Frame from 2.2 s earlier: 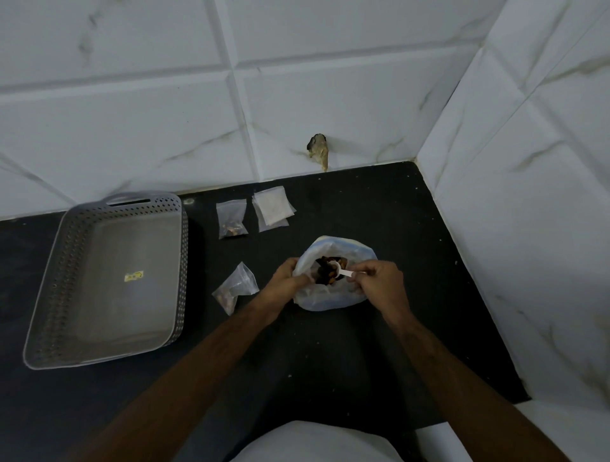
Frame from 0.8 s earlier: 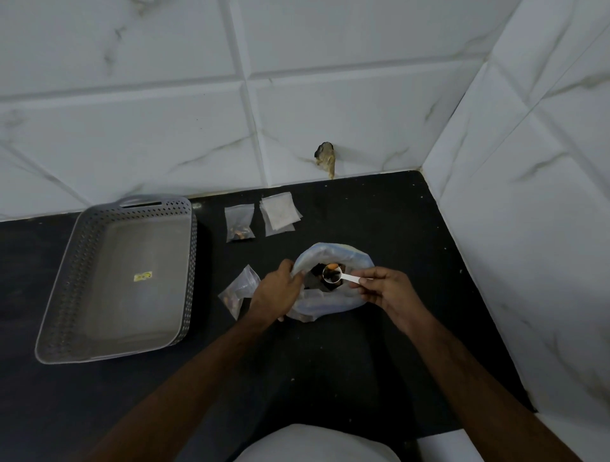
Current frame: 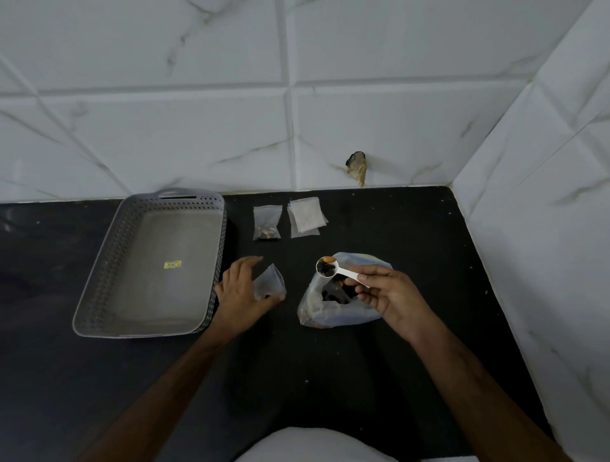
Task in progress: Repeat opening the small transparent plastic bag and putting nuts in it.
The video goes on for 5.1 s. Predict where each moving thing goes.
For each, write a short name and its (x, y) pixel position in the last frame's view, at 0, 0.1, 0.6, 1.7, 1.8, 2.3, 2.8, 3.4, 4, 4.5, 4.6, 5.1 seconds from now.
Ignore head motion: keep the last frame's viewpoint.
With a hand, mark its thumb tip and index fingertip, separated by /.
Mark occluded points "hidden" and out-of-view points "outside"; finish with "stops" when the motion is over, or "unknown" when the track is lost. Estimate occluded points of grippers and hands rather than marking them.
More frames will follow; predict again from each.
white plastic measuring spoon: (339, 271) (327, 269) (309, 270) (283, 281) (283, 281) (295, 275) (285, 281) (292, 278) (348, 280) (361, 299) (363, 300) (346, 307)
small transparent zip bag: (269, 285) (268, 283) (270, 281) (284, 284) (283, 284) (284, 285) (286, 284) (286, 286) (288, 287) (284, 295) (282, 291) (294, 259)
left hand: (281, 297)/(260, 259) (280, 304)/(256, 261) (277, 289)/(268, 265) (293, 292)/(283, 271) (292, 292)/(283, 271) (292, 296)/(282, 267) (288, 296)/(280, 268) (287, 294)/(279, 268) (279, 290)/(283, 269) (275, 288)/(276, 285) (274, 286)/(274, 283) (283, 240)/(282, 240)
right hand: (358, 280)/(349, 272) (348, 277)/(339, 270) (331, 278)/(322, 271) (309, 303)/(294, 286) (311, 306)/(295, 290) (321, 277)/(313, 270) (307, 297)/(296, 287) (314, 283)/(304, 274) (371, 287)/(367, 278) (369, 302)/(371, 297) (373, 295)/(374, 290) (301, 250)/(302, 251)

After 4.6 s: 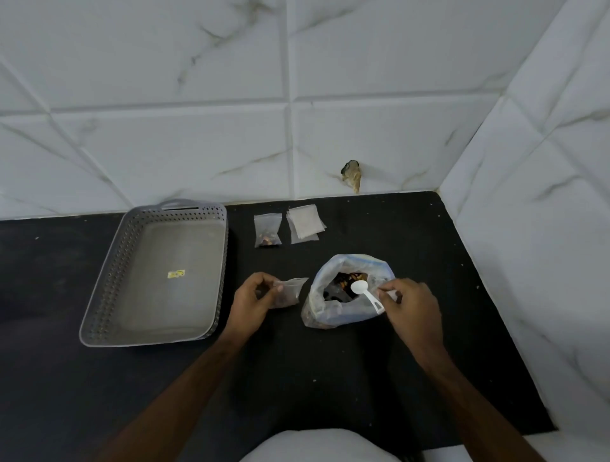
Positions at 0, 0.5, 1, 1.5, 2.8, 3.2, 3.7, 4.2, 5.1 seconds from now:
small transparent zip bag: (288, 292) (301, 259) (305, 253) (294, 270) (294, 242) (294, 233) (291, 221) (294, 215) (286, 239)
left hand: (280, 288)/(280, 285) (292, 240)/(290, 240) (318, 267)/(309, 246) (292, 247)/(293, 245) (288, 229)/(285, 229) (295, 224)/(295, 222) (277, 210)/(288, 207) (280, 207)/(276, 211) (264, 234)/(268, 234)
right hand: (375, 292)/(376, 287) (308, 248)/(309, 250) (319, 235)/(320, 239) (305, 247)/(304, 244) (299, 229)/(320, 227) (299, 222)/(302, 220) (311, 207)/(304, 207) (316, 203)/(310, 205) (307, 223)/(291, 228)

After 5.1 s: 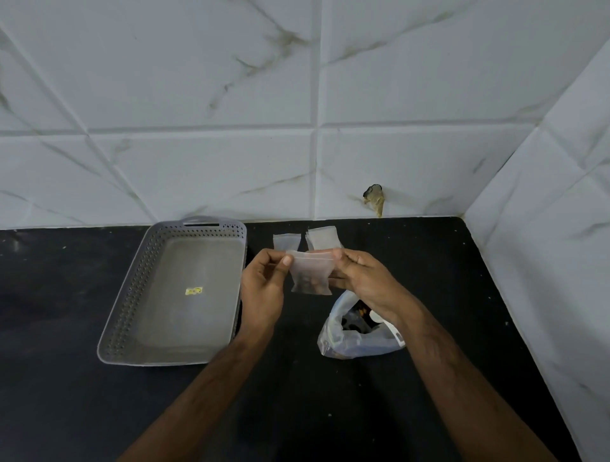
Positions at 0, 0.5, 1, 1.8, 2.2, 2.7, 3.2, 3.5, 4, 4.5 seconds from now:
small transparent zip bag: (312, 272) (293, 260) (286, 259) (288, 253) stops
small transparent zip bag: (324, 238) (324, 238) (324, 238) (324, 238) (324, 238) (326, 241) (326, 241) (341, 240) (324, 302) (333, 314)
left hand: (286, 260)/(290, 261) (287, 263)/(280, 254) (281, 273)/(274, 260) (286, 265)/(277, 254) (282, 262)/(268, 244) (326, 267)/(324, 249) (326, 270)/(326, 255) (317, 250)/(311, 245) (323, 291)/(322, 271) (331, 308)/(322, 301)
right hand: (331, 253)/(313, 256) (303, 256)/(300, 258) (295, 253)/(300, 243) (295, 259)/(295, 250) (303, 251)/(304, 251) (342, 251)/(347, 247) (342, 250)/(348, 244) (353, 247)/(354, 238) (357, 300)/(352, 292) (349, 312)/(346, 309)

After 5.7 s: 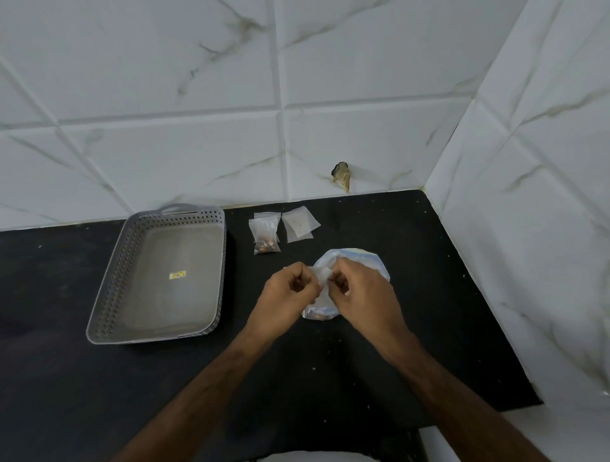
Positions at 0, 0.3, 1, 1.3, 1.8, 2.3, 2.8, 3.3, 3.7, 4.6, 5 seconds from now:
white plastic measuring spoon: hidden hidden hidden hidden hidden hidden hidden (361, 285) (358, 288) (358, 275) (355, 270)
large plastic bag of nuts: (347, 274) (347, 274) (347, 274) (347, 274) (347, 274) (347, 274) (347, 274) (347, 274) (347, 274) (347, 274) (338, 284)
small transparent zip bag: (321, 286) (310, 277) (315, 281) (315, 287) (318, 293) (318, 295) (317, 287) (313, 283) (295, 274) (267, 279) (267, 279)
left hand: (318, 283)/(317, 285) (295, 268)/(297, 263) (299, 275)/(302, 284) (302, 278)/(295, 266) (314, 281)/(309, 294) (321, 292)/(310, 271) (330, 294)/(317, 273) (319, 297)/(316, 277) (299, 293)/(292, 269) (318, 267)/(305, 248) (327, 270)/(321, 267)
right hand: (330, 280)/(330, 280) (332, 277)/(332, 273) (335, 275)/(332, 278) (334, 282)/(329, 280) (329, 291)/(317, 276) (319, 298)/(319, 281) (318, 291)/(313, 277) (375, 291)/(379, 283) (364, 297)/(372, 284) (371, 277)/(369, 276) (365, 270)/(364, 269)

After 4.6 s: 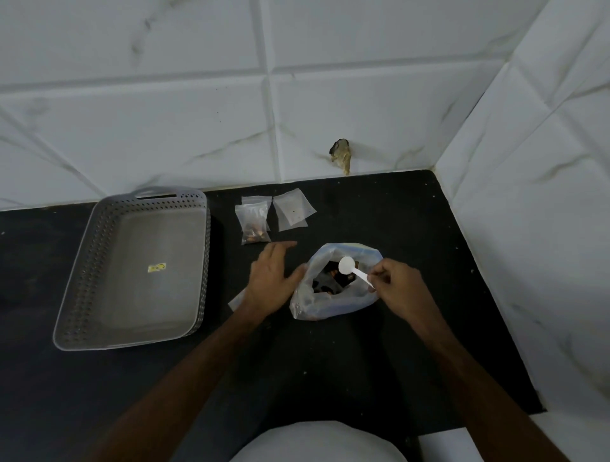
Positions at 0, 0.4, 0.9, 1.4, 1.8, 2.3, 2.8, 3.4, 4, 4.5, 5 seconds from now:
white plastic measuring spoon: (356, 271) (354, 265) (350, 262) (353, 268) (357, 264) (356, 265) (356, 262) (356, 257) (356, 260) (352, 261) (353, 263)
large plastic bag of nuts: (334, 282) (335, 281) (334, 276) (337, 274) (339, 275) (340, 273) (341, 274) (342, 271) (349, 271) (343, 270) (343, 271)
left hand: (311, 266)/(297, 242) (321, 265)/(315, 260) (321, 258)/(321, 269) (324, 258)/(330, 261) (325, 257)/(334, 257) (324, 253)/(331, 248) (322, 256)/(331, 254) (322, 256)/(332, 254) (330, 254)/(337, 254) (317, 248)/(329, 252) (325, 246)/(331, 248)
right hand: (371, 278)/(368, 276) (364, 270)/(362, 268) (357, 268)/(350, 263) (365, 272)/(356, 267) (360, 271)/(356, 271) (364, 271)/(356, 268) (368, 266)/(359, 258) (360, 264)/(360, 260) (362, 265)/(356, 261) (357, 264)/(352, 271) (362, 267)/(353, 261)

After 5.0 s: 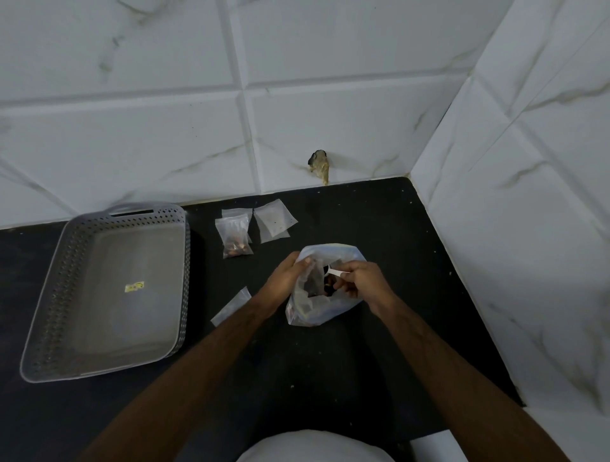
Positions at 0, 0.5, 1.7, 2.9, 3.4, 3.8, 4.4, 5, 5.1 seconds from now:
white plastic measuring spoon: (335, 272) (340, 271) (303, 281) (259, 262) (269, 252) (269, 254) (283, 243) (271, 256) (278, 249)
large plastic bag of nuts: (322, 285) (323, 284) (292, 300) stops
small transparent zip bag: (231, 307) (231, 307) (246, 305) (259, 267) (260, 262) (264, 262) stops
left hand: (307, 256)/(313, 258) (300, 253)/(302, 250) (253, 319)/(234, 292) (264, 278)/(249, 252) (265, 275)/(248, 247) (269, 272)/(252, 247) (269, 272)/(254, 247) (270, 273)/(259, 250) (271, 273)/(260, 251)
right hand: (345, 276)/(336, 270) (359, 279)/(347, 273) (323, 287)/(310, 283) (299, 292)/(280, 266) (309, 259)/(289, 249) (304, 275)/(295, 257) (314, 250)/(303, 236) (312, 264)/(295, 257) (317, 259)/(301, 250)

